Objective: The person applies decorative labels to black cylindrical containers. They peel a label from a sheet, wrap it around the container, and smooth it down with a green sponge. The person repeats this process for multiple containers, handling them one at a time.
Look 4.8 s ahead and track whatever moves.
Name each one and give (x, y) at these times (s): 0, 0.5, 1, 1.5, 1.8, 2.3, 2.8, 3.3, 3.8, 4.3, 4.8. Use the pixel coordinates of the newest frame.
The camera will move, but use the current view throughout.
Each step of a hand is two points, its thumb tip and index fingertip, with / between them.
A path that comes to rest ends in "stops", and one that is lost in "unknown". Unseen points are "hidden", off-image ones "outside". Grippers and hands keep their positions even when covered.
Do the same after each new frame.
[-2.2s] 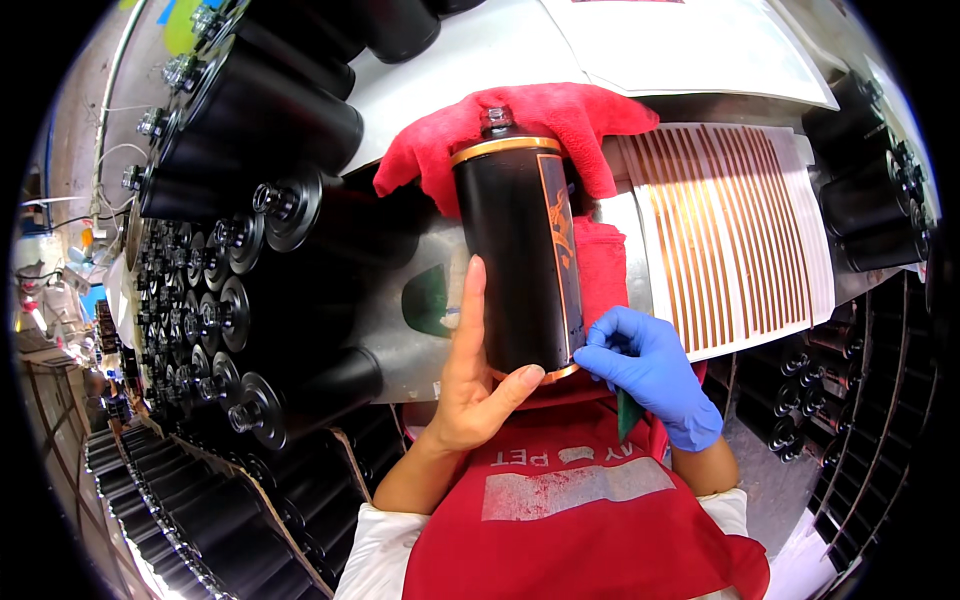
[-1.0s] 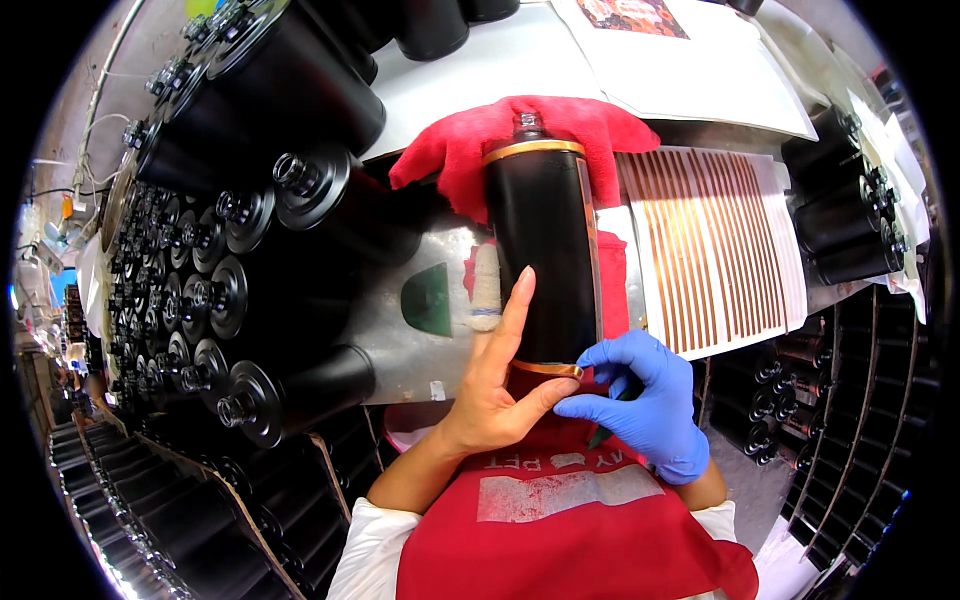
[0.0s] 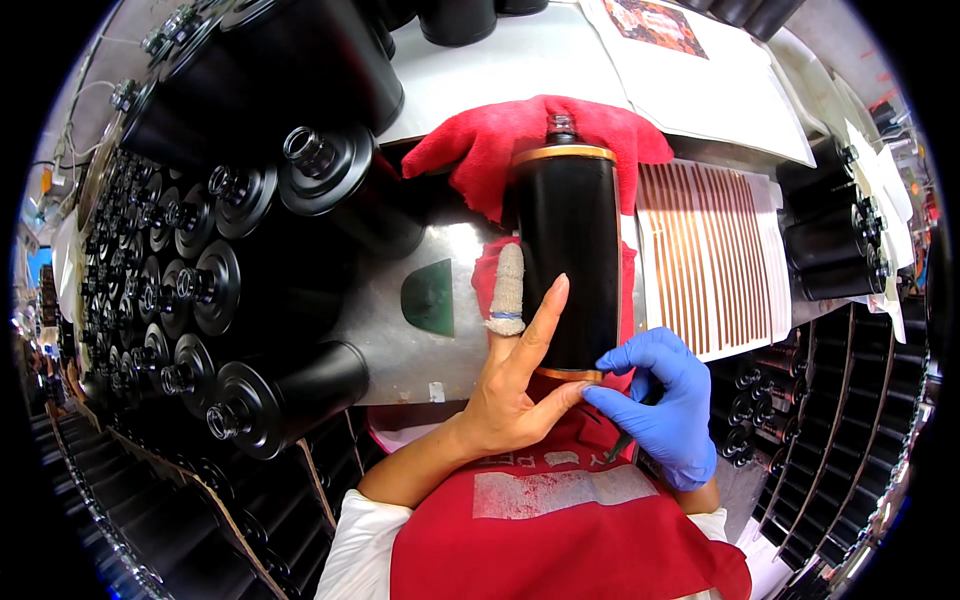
thin gold decal strip: (571, 375) (573, 377) (579, 376) (585, 372) (588, 368) (589, 367) (591, 367) (578, 372) (589, 369) (594, 371) (579, 374)
green squeegee pad: (622, 442) (624, 447) (648, 430) (633, 426) (628, 426) (626, 425) (625, 425) (636, 422) (638, 415) (658, 383) (642, 380)
left hand: (581, 386)/(565, 286) (584, 380)/(558, 280) (582, 384)/(555, 279) (579, 368)/(530, 263) (579, 363)/(529, 261) (586, 361)/(533, 253) (592, 362)/(531, 250) (570, 376)/(521, 254) (592, 371)/(539, 249) (628, 383)/(543, 250) (585, 371)/(581, 275)
right hand: (594, 391)/(610, 364) (603, 381)/(619, 369) (635, 361)/(649, 351) (606, 359)/(613, 349) (603, 359)/(607, 349) (601, 358)/(606, 347) (601, 358)/(604, 346) (595, 365)/(605, 351) (599, 354)/(608, 344) (661, 307)/(646, 308) (641, 365)/(652, 341)

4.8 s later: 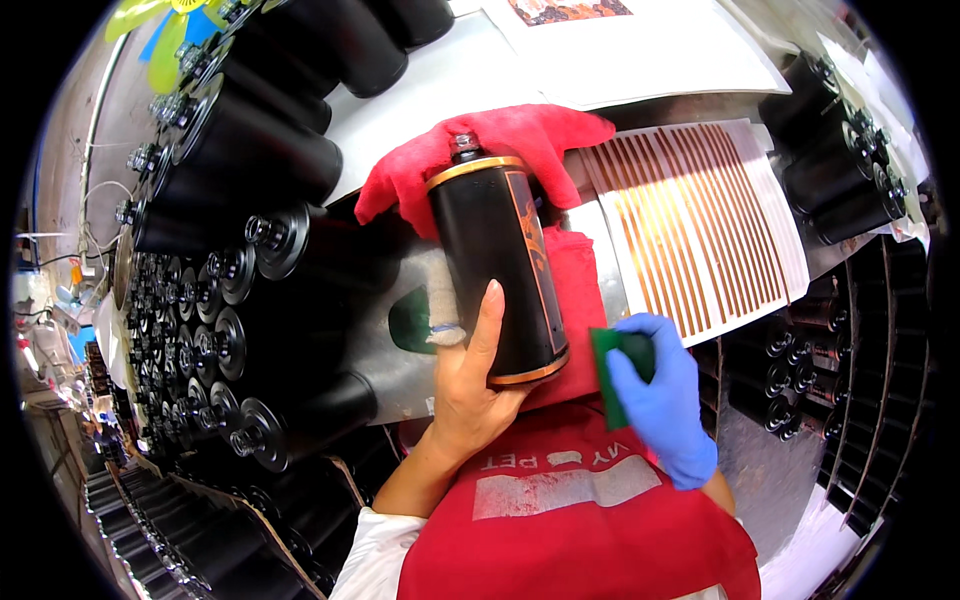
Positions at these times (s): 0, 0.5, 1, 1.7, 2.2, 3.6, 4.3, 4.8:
black bottle with label and gold trim: (498, 270) (489, 271) (487, 272) (495, 270) (490, 269) (504, 268) (519, 260) (509, 265)
green squeegee pad: (618, 372) (590, 377) (575, 384) (611, 370) (625, 407) (572, 411) (546, 412) (571, 411)
left hand: (553, 369)/(504, 281) (524, 367)/(460, 291) (532, 372)/(453, 288) (536, 357)/(499, 286) (521, 351)/(455, 272) (503, 383)/(465, 290) (514, 361)/(468, 286) (523, 356)/(454, 288)
right hand: (615, 356)/(624, 329) (586, 359)/(596, 329) (568, 374)/(574, 344) (612, 354)/(616, 325) (601, 364)/(611, 363) (549, 382)/(558, 326) (532, 375)/(540, 347) (548, 391)/(564, 370)

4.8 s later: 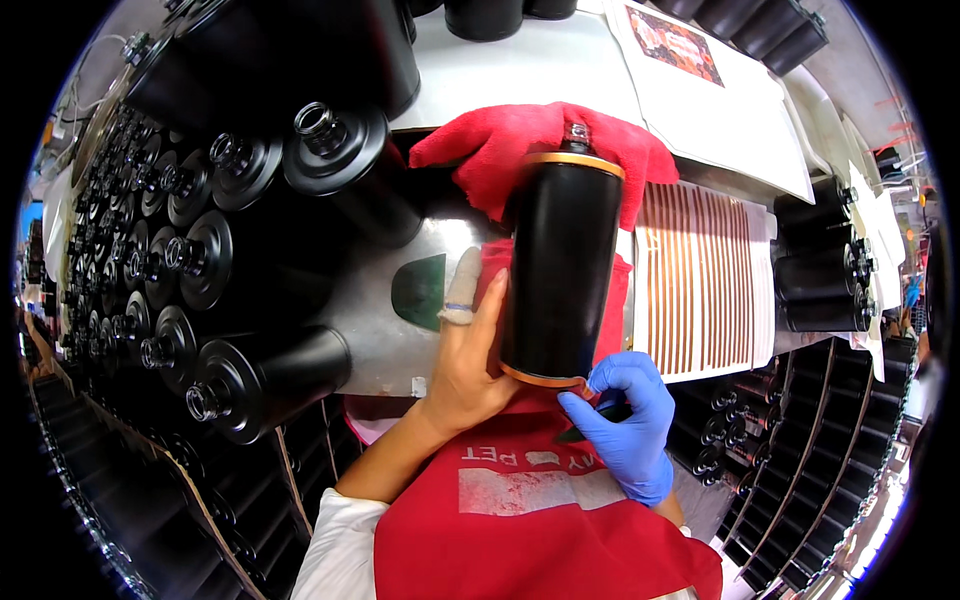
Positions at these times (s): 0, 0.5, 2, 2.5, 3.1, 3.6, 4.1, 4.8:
thin gold decal strip: (549, 381) (598, 377) (598, 372) (594, 367) (576, 383) (590, 372) (568, 381) (551, 383)
green squeegee pad: (588, 423) (653, 449) (680, 408) (669, 405) (655, 425) (631, 410) (617, 420) (608, 419)
left hand: (542, 359)/(502, 272) (558, 373)/(551, 309) (580, 379)/(528, 264) (580, 354)/(608, 293) (547, 390)/(487, 282) (579, 370)/(585, 293) (582, 380)/(557, 287) (556, 400)/(495, 287)
right hand: (565, 400)/(592, 383) (641, 391)/(651, 391) (674, 357)/(676, 360) (661, 359)/(664, 362) (637, 381)/(646, 381) (615, 361)/(618, 357) (594, 371)/(598, 369) (589, 367)/(592, 363)

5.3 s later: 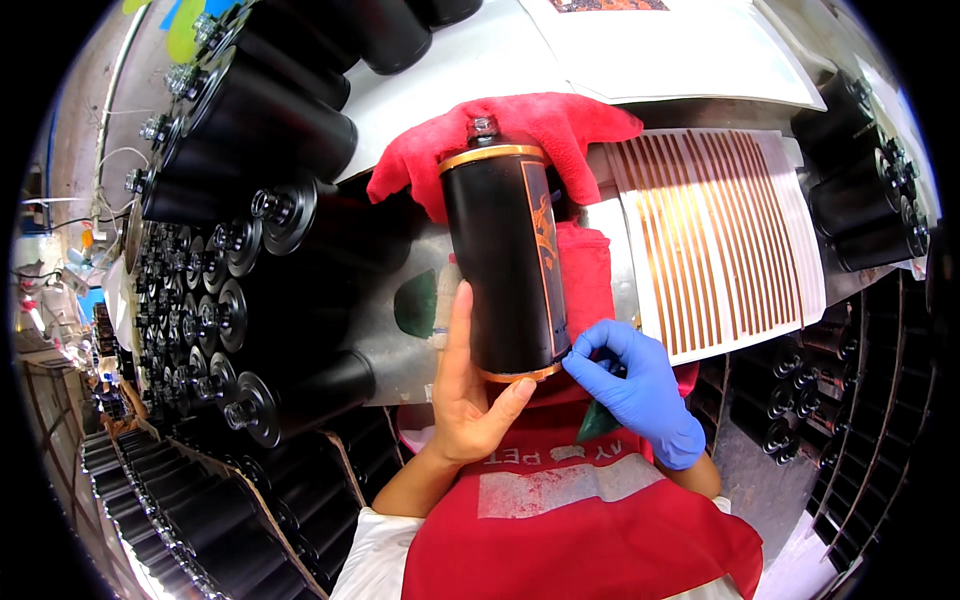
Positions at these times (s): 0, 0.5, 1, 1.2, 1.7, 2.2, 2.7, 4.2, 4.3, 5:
green squeegee pad: (597, 420) (589, 423) (604, 413) (610, 408) (603, 412) (575, 420) (610, 405) (589, 381) (589, 381) (600, 390)
left hand: (530, 384)/(472, 286) (534, 367)/(468, 275) (537, 361)/(463, 273) (546, 377)/(471, 272) (536, 364)/(471, 269) (532, 370)/(475, 270) (540, 378)/(473, 266) (529, 364)/(455, 279) (527, 365)/(449, 279) (529, 369)/(472, 292)
right hand: (567, 366)/(576, 358) (557, 370)/(571, 361) (569, 352)/(574, 347) (578, 348)/(579, 343) (569, 357)/(575, 351) (550, 369)/(570, 348) (578, 341)/(591, 333) (592, 368)/(605, 339) (593, 365)/(606, 337) (585, 387)/(598, 356)

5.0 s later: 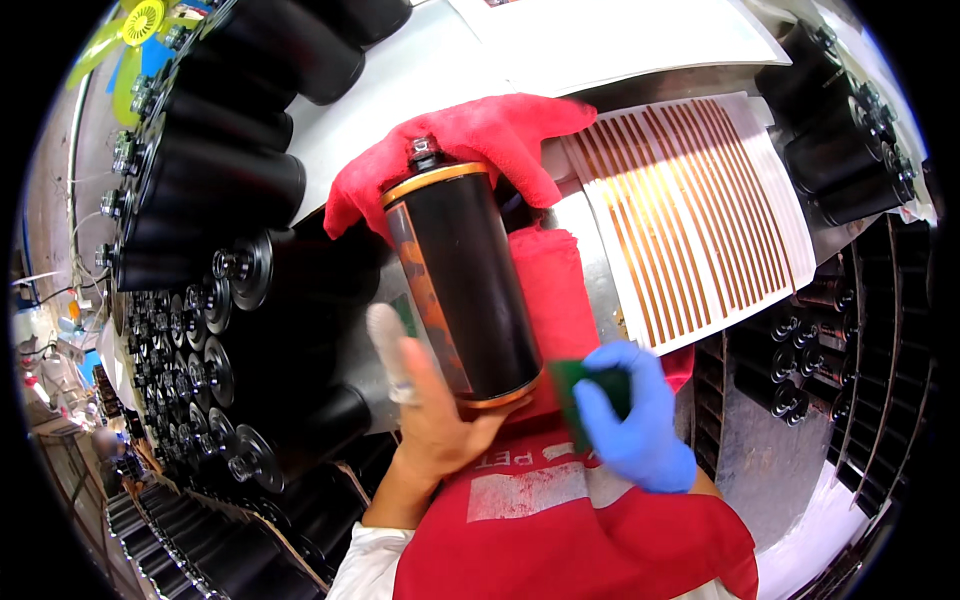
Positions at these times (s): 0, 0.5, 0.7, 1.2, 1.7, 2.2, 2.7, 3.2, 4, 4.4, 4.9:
black bottle with label and gold trim: (462, 283) (458, 286) (458, 281) (459, 285) (471, 279) (487, 294) (757, 482) (804, 450) (812, 453) hidden hidden
thin gold decal strip: (501, 399) (497, 400) (493, 402) (491, 399) (533, 381) (507, 397) hidden hidden hidden hidden hidden
green squeegee pad: (585, 397) (585, 386) (548, 409) (555, 401) (589, 343) (492, 163) (767, 533) (795, 465) (779, 421) (818, 492) (819, 270)
black cylindrical bottle: hidden hidden hidden hidden hidden hidden (796, 408) (796, 408) (766, 387) (814, 471) (549, 487)
left hand: (513, 382)/(438, 320) (507, 389)/(404, 327) (515, 377)/(436, 319) (514, 378)/(415, 315) (509, 397)/(529, 403) (506, 435)/(534, 432) (560, 456)/(593, 447) (733, 580)/(723, 565) outside (709, 532)/(719, 515) (532, 514)/(581, 335)
right hand: (570, 395)/(578, 363) (576, 381)/(585, 348) (548, 399)/(554, 365) (553, 385)/(562, 351) (590, 327)/(583, 290) (442, 154)/(460, 140) (780, 493)/(784, 486) (816, 457)/(809, 464) (798, 399)/(802, 400) (846, 462)/(847, 466) (687, 406)/(669, 386)

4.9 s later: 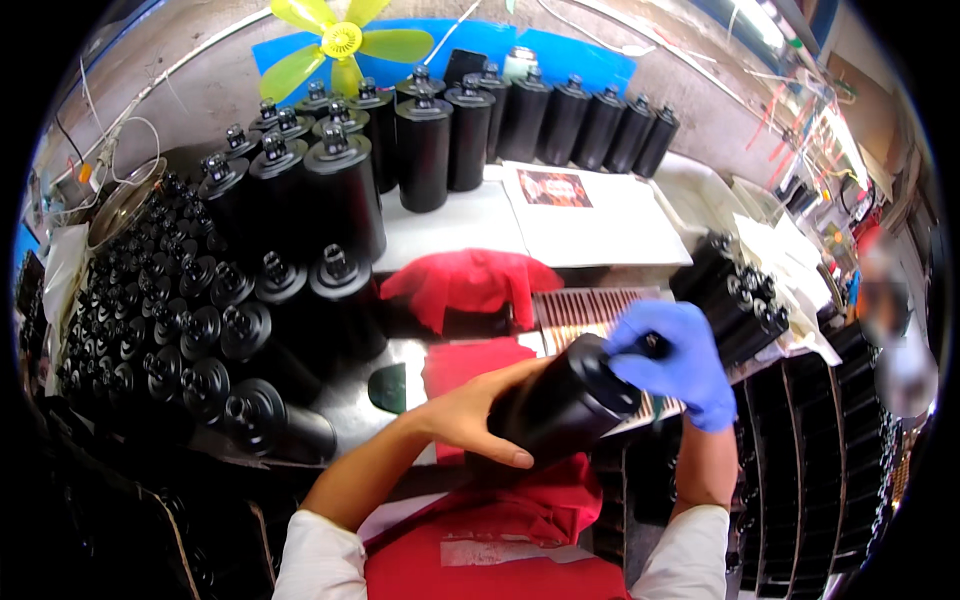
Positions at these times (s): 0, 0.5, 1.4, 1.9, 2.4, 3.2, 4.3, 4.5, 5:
green squeegee pad: (701, 390) (616, 217) (616, 221) (657, 350) (577, 347) (552, 338) (542, 347) (559, 392) (551, 416)
black cylindrical bottle: (561, 405) (486, 349) stops
ornate picture label: (555, 189) (559, 203) (572, 193) (558, 348) (492, 380) (490, 362) stops
left hand: (530, 468)/(562, 361) (502, 384)/(461, 331) (501, 369)/(467, 321) (490, 400)/(450, 313) (470, 338)/(470, 333) (457, 304)/(456, 305) (484, 322)/(459, 277) (479, 342)/(463, 291) (476, 360)/(455, 311)
right hand: (620, 362)/(613, 338) (584, 205)/(596, 178) (587, 185)/(586, 179) (590, 339)/(563, 314) (520, 327)/(522, 324) (512, 299)/(512, 304) (519, 296)/(515, 306) (523, 347)/(521, 339) (516, 391)/(514, 363)

